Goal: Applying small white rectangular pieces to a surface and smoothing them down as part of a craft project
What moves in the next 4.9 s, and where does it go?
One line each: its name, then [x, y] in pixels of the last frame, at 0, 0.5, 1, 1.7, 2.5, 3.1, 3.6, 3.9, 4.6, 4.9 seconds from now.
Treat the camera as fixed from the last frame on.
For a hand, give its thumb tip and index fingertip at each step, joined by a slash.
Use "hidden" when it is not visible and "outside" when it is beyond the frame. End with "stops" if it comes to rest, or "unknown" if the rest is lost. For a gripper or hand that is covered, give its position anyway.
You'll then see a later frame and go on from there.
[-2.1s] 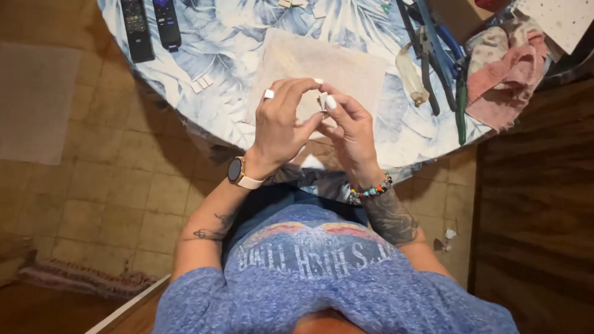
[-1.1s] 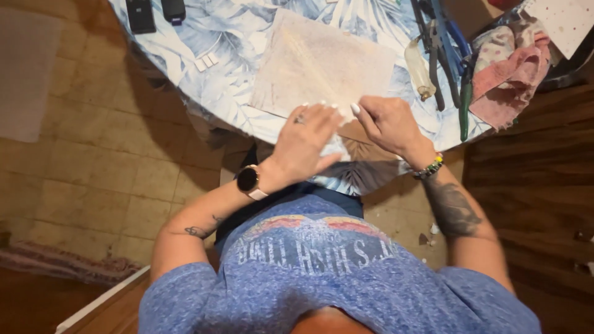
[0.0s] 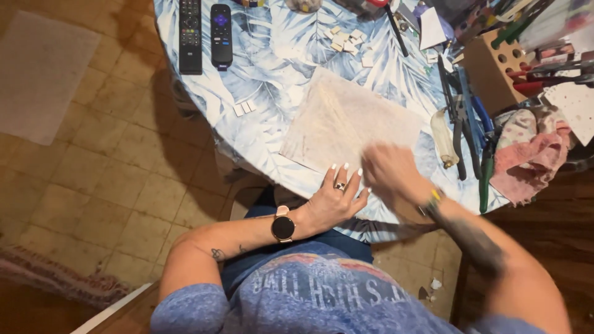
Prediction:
small white rectangular tile: hidden hidden hidden [366, 157] [359, 157] [358, 156] hidden hidden hidden [371, 175]
left hand: [360, 194]/[366, 189] [364, 191]/[366, 187] [364, 191]/[367, 188] [366, 183]/[375, 141] [357, 176]/[366, 145] [356, 166]/[359, 143] [334, 162]/[337, 144] [342, 176]/[348, 155] [349, 185]/[355, 166] [355, 189]/[359, 169]
right hand: [365, 165]/[372, 163] [385, 193]/[388, 190] [365, 148]/[367, 141] [372, 156]/[362, 170] [367, 157]/[355, 172] [362, 156]/[348, 165] [358, 189]/[363, 181] [358, 185]/[362, 181] [367, 176]/[377, 163] [375, 179]/[375, 174]

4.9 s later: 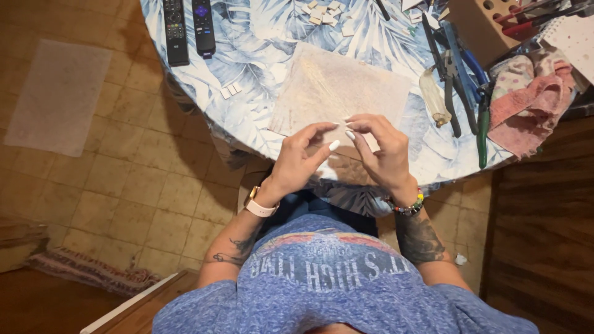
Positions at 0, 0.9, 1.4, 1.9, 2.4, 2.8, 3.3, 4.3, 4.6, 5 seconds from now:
small white rectangular tile: [345, 129] [336, 134] [332, 111] [324, 107] [326, 115] [331, 124] [337, 136] hidden hidden hidden
left hand: [333, 145]/[335, 125] [316, 133]/[345, 133] [329, 124]/[338, 101] [322, 117]/[330, 95] [324, 130]/[334, 101] [342, 150]/[346, 108] [337, 147]/[342, 125] [351, 190]/[349, 151] stops
right hand: [351, 132]/[349, 127] [336, 139]/[338, 127] [339, 99]/[333, 94] [353, 92]/[345, 73] [332, 112]/[332, 124] [339, 124]/[341, 133] [339, 131]/[340, 139] [342, 117]/[349, 115] [333, 104]/[337, 107] [336, 110]/[340, 107]

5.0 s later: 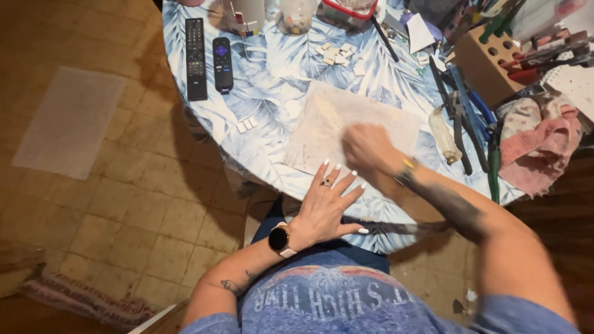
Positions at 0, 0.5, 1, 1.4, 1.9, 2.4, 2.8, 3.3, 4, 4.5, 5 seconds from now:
small white rectangular tile: hidden hidden hidden hidden hidden hidden [380, 183] [384, 189] [378, 180] [368, 171] [347, 125]
left hand: [362, 231]/[363, 188] [361, 233]/[363, 188] [361, 230]/[362, 186] [363, 231]/[365, 188] [363, 229]/[365, 186] [368, 230]/[365, 187] [380, 204]/[385, 173] [383, 196]/[392, 182] [376, 189]/[383, 180] [367, 181]/[371, 166] [351, 135]/[349, 112]
right hand: [348, 148]/[351, 145] [388, 192]/[392, 188] [381, 186]/[383, 183] [328, 124]/[332, 120] [352, 149]/[354, 143] [399, 195]/[402, 189] [385, 178]/[378, 186] [388, 185]/[383, 196] [366, 182]/[374, 189] [374, 163]/[368, 179] [376, 159]/[355, 158]

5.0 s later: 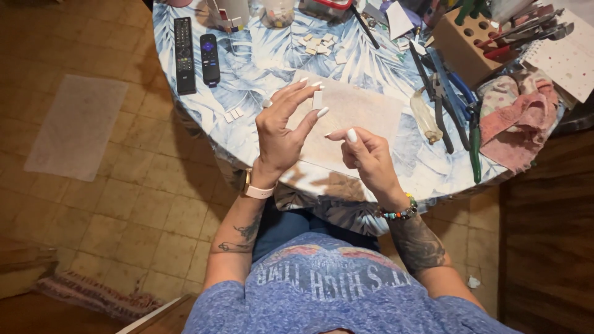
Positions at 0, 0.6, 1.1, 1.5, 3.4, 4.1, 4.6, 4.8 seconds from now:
left hand: [323, 109]/[317, 86] [321, 114]/[321, 94] [313, 112]/[316, 90] [318, 120]/[319, 96] [172, 158]/[164, 167] [251, 209]/[241, 207] [243, 210]/[236, 212] [280, 203]/[274, 202]
right hand: [351, 134]/[333, 134] [327, 105]/[321, 107] [325, 102]/[321, 110] [325, 107]/[325, 114] [325, 136]/[328, 135] [332, 143]/[330, 141] [355, 174]/[348, 168] [322, 185]/[316, 176]

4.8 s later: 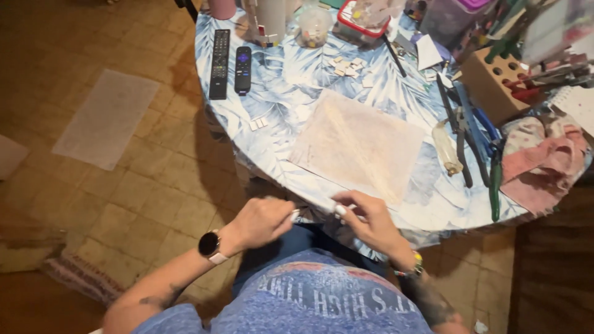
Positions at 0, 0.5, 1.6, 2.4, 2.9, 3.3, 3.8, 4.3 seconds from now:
left hand: [293, 218]/[287, 216] [348, 173]/[356, 168] [346, 148]/[348, 132] [340, 148]/[345, 139] [341, 152]/[345, 141] [342, 156]/[345, 145] [346, 158]/[353, 142] [354, 206]/[353, 172]
right hand: [337, 206]/[333, 196] [359, 174]/[359, 166] [358, 141]/[362, 131] [381, 133]/[366, 127] [356, 143]/[349, 148] [358, 143]/[352, 151] [363, 142]/[354, 154] [373, 168]/[381, 174]

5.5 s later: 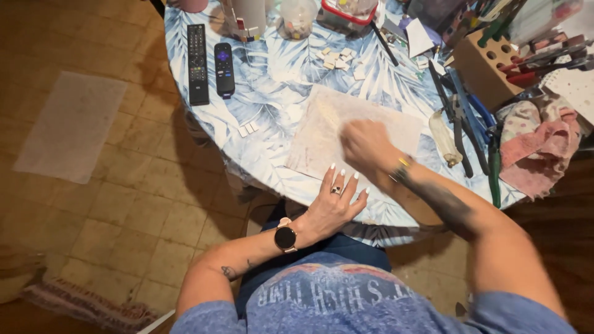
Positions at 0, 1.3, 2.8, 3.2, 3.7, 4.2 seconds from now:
left hand: [360, 196]/[364, 191] [360, 208]/[360, 162] [362, 171]/[369, 156] [356, 192]/[353, 178] [368, 229]/[361, 197] [368, 233]/[364, 194]
right hand: [346, 142]/[350, 141] [388, 162]/[392, 174] [375, 156]/[367, 172] [356, 157]/[359, 164] [343, 141]/[354, 147] [333, 131]/[343, 133]

